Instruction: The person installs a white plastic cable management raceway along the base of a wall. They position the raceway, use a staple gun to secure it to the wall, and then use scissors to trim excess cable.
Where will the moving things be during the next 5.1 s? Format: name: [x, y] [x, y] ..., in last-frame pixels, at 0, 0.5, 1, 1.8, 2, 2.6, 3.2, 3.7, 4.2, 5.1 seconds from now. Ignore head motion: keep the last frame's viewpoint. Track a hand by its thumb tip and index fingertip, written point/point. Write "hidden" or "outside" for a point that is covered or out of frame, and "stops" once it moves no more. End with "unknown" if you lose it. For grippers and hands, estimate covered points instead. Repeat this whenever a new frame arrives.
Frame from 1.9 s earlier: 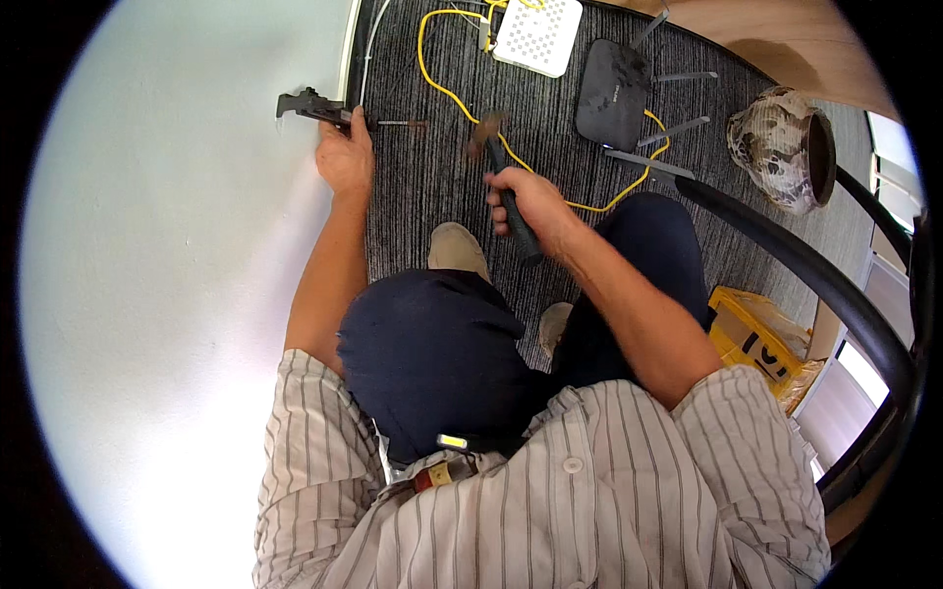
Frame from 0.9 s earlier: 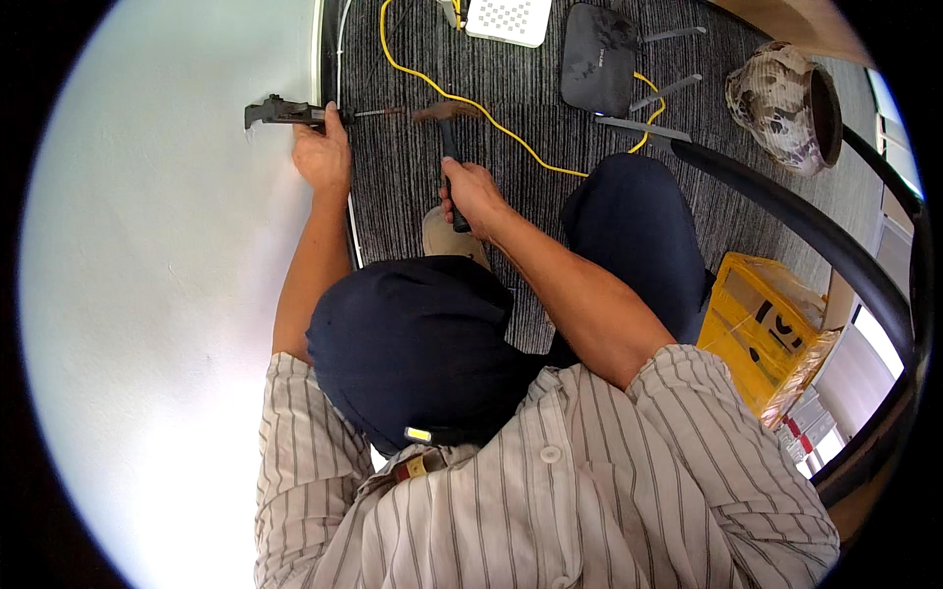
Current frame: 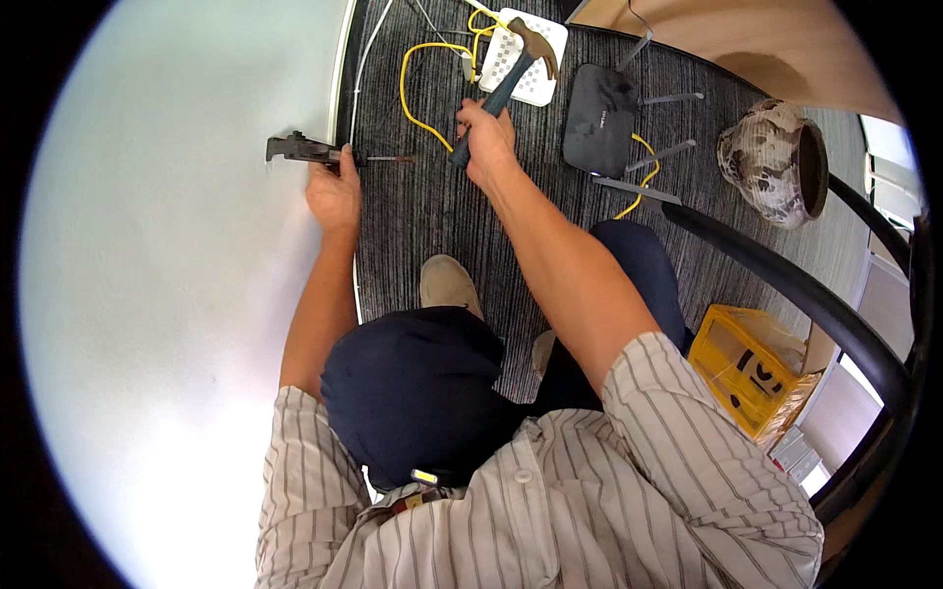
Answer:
claw hammer with dark handle: [502, 88] [502, 55] [533, 72] [487, 178] [492, 191] [459, 161] [598, 229] [670, 307] [648, 230] [468, 216]
yellow network cable: [442, 140] [456, 142] [493, 165] [528, 182] stops
right hand: [461, 115]/[470, 112] [459, 69]/[468, 73] [500, 76]/[496, 78] [475, 182]/[476, 206] [481, 201]/[487, 222] [479, 185]/[494, 179] [623, 263]/[620, 274] [657, 297]/[665, 301] [645, 260]/[653, 258] [459, 213]/[447, 228]

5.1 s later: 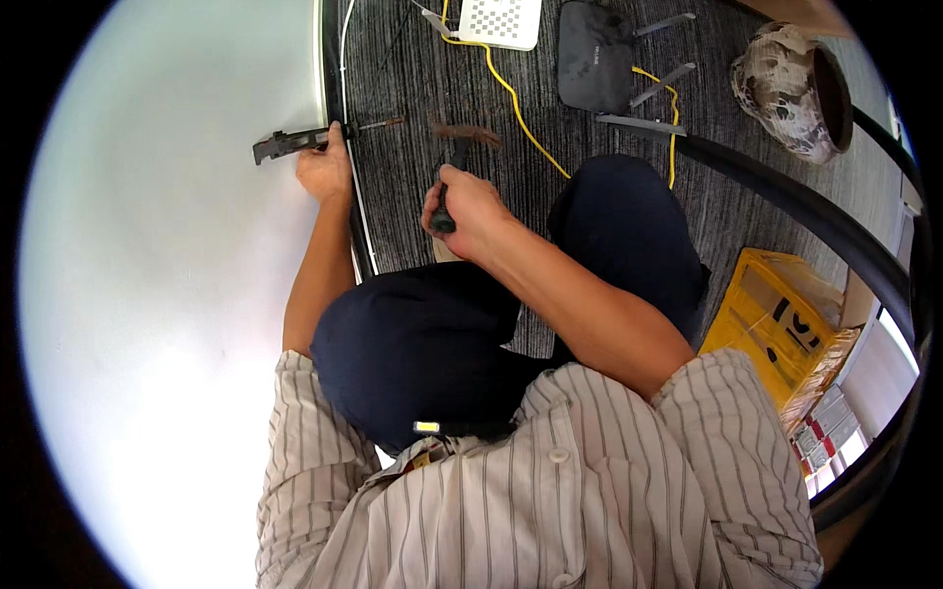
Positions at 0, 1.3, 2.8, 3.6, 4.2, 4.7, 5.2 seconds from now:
black cable staple gun: [299, 141] [301, 141] [303, 147] [383, 157] [283, 187] [462, 113] outside
claw hammer with dark handle: [452, 169] [399, 177] [414, 156] [479, 78] [547, 41] [541, 22] outside
left hand: [337, 125]/[329, 147] [340, 125]/[331, 153] [342, 127]/[336, 160] [408, 147]/[394, 139] [319, 182]/[283, 157] [423, 140]/[409, 117] outside
right hand: [443, 168]/[433, 184] [406, 178]/[395, 203] [415, 161]/[407, 183] [460, 119]/[470, 133] [521, 85]/[529, 93] [526, 64]/[530, 83] outside

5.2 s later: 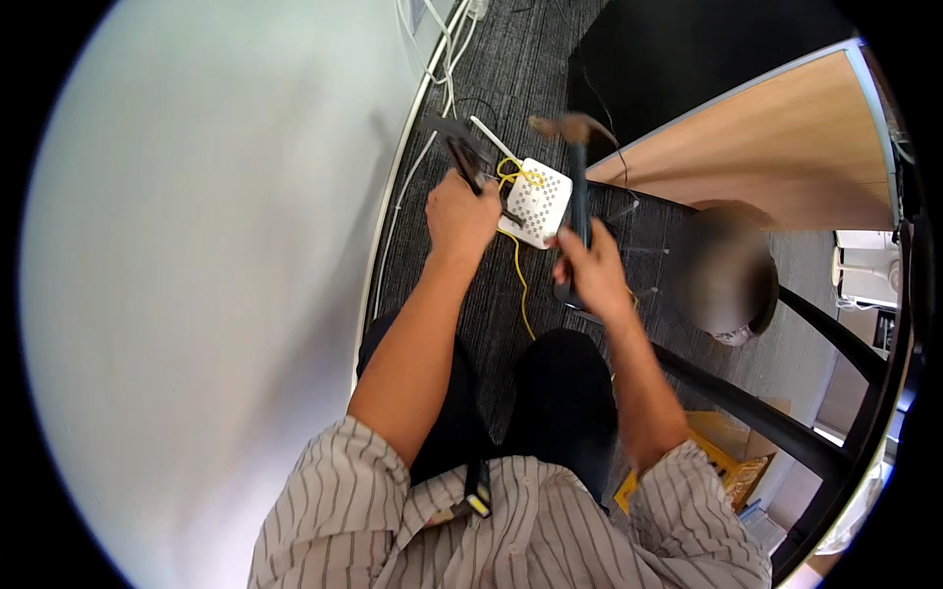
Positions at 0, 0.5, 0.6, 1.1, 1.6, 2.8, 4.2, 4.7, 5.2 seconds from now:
black cable staple gun: [466, 159] [450, 141] [452, 136] [460, 137] [427, 123] [396, 60] [403, 66] stops
claw hammer with dark handle: [579, 199] [562, 106] [568, 66] [560, 75] [558, 78] [543, 140] [492, 131] [535, 136] [484, 127]
left hand: [489, 186]/[471, 182] [476, 158]/[459, 157] [471, 152]/[461, 152] [493, 155]/[490, 154] [461, 136]/[451, 132] [419, 68]/[397, 71] [425, 75]/[402, 77] stops
right hand: [562, 230]/[562, 236] [549, 105]/[539, 134] [549, 82]/[540, 112] [548, 82]/[541, 110] [549, 90]/[543, 124] [541, 173]/[540, 194] [496, 134]/[487, 137] [521, 131]/[507, 133] [478, 127]/[468, 132]

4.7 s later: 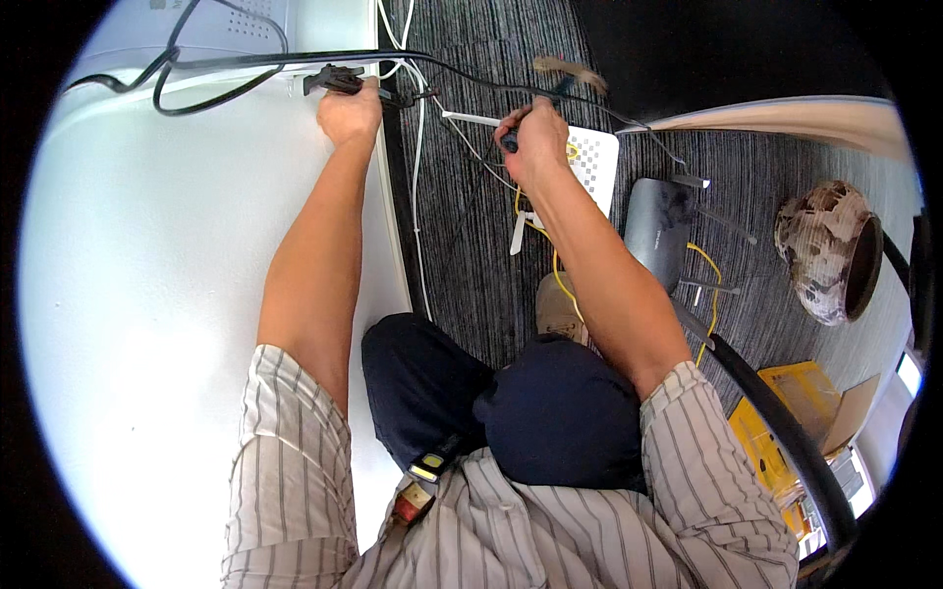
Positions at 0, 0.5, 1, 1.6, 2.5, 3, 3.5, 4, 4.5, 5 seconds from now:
black cable staple gun: [346, 82] [350, 78] [345, 84] [355, 77] [386, 160] [424, 172] [439, 260] [368, 434] [319, 537] outside
claw hammer with dark handle: [544, 103] [468, 121] [508, 105] [472, 117] [563, 198] [396, 332] [314, 376] [534, 369] [653, 507] hidden
left hand: [377, 79]/[356, 90] [375, 78]/[361, 89] [379, 72]/[361, 87] [378, 79]/[362, 92] [399, 137]/[389, 139] [450, 172]/[441, 168] [451, 244]/[437, 235] [394, 427]/[378, 412] [351, 539]/[336, 520] outside
right hand: [523, 101]/[502, 116] [461, 122]/[449, 138] [501, 104]/[490, 115] [463, 116]/[457, 136] [599, 248]/[600, 218] [422, 404]/[431, 360] [367, 386]/[376, 367] [485, 404]/[509, 392] [591, 540]/[594, 529] [189, 130]/[376, 34]

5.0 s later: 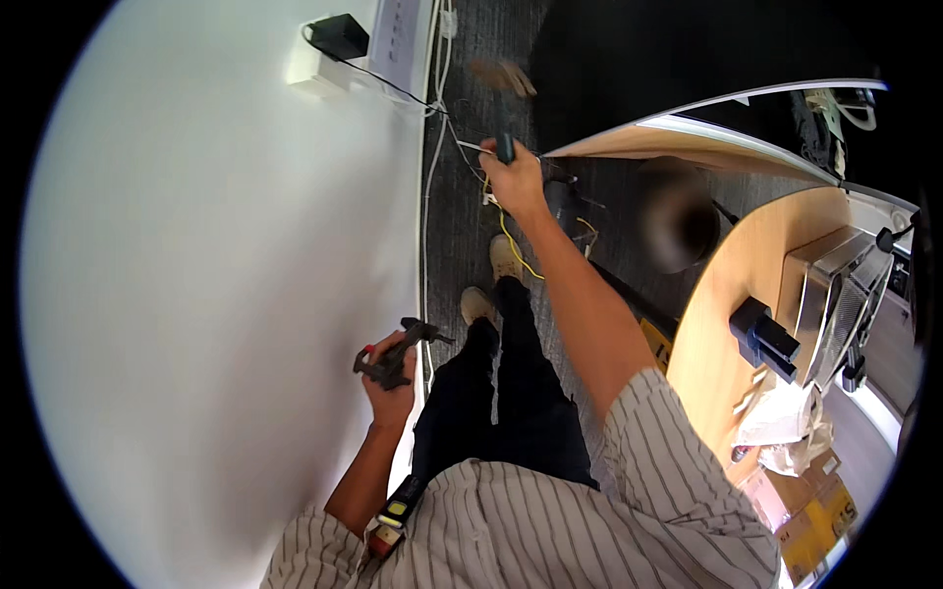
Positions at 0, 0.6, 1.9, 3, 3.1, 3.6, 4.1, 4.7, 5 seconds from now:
black cable staple gun: [392, 358] [389, 376] [455, 293] [470, 314] [473, 313] [478, 306] [482, 304] [478, 306] [469, 309]
claw hammer with dark handle: [502, 121] [507, 131] [525, 237] [483, 308] [480, 303] [488, 301] [491, 299] [490, 300] [480, 302]
black router with antennas: [561, 203] [561, 203] [561, 203] [561, 203] [561, 203] [556, 206] [547, 201] [533, 234] [479, 259]
left hand: [413, 351]/[403, 339] [402, 378]/[391, 365] [468, 292]/[467, 274] [487, 309]/[482, 307] [487, 307]/[482, 305] [496, 304]/[488, 303] [501, 303]/[496, 302] [497, 302]/[492, 304] [486, 302]/[482, 303]
right hand: [488, 158]/[489, 152] [505, 156]/[513, 144] [516, 261]/[523, 255] [568, 252]/[567, 258] [573, 240]/[572, 244] [568, 226]/[570, 231] [552, 221]/[553, 221] [538, 261]/[544, 258] [495, 283]/[502, 276]

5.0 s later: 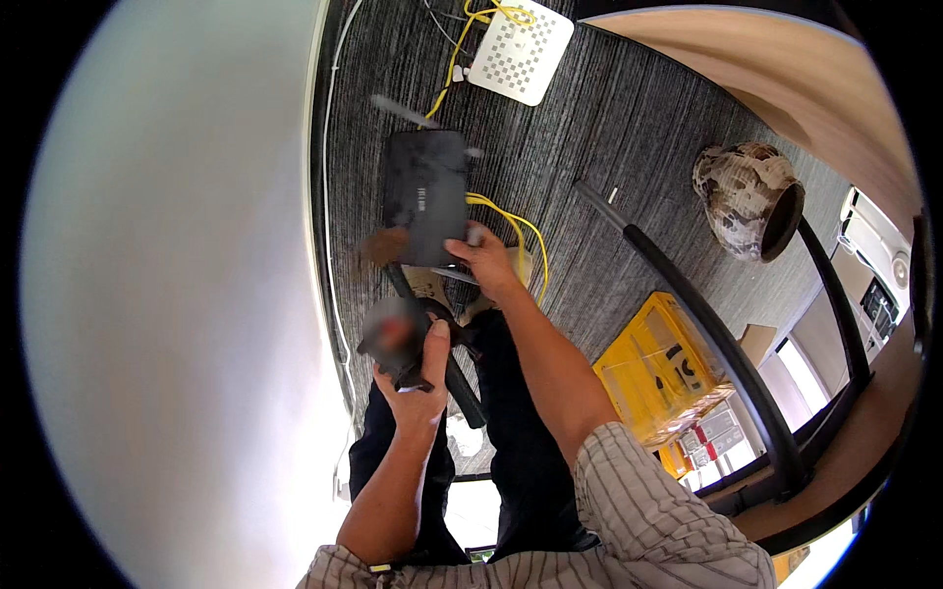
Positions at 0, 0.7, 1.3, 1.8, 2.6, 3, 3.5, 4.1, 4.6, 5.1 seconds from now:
black cable staple gun: [401, 343] [377, 329] [403, 439] hidden hidden hidden hidden hidden hidden hidden
claw hammer with dark handle: [426, 324] [394, 308] [442, 404] outside hidden hidden [846, 427] [865, 405] [845, 459] hidden
black router with antennas: [424, 197] [367, 155] [354, 181] stops
left hand: [440, 330]/[430, 324] [416, 315]/[404, 311] [464, 441]/[422, 413] unknown
right hand: [451, 240]/[463, 222] [402, 232]/[421, 208] [464, 485]/[462, 452] outside unknown

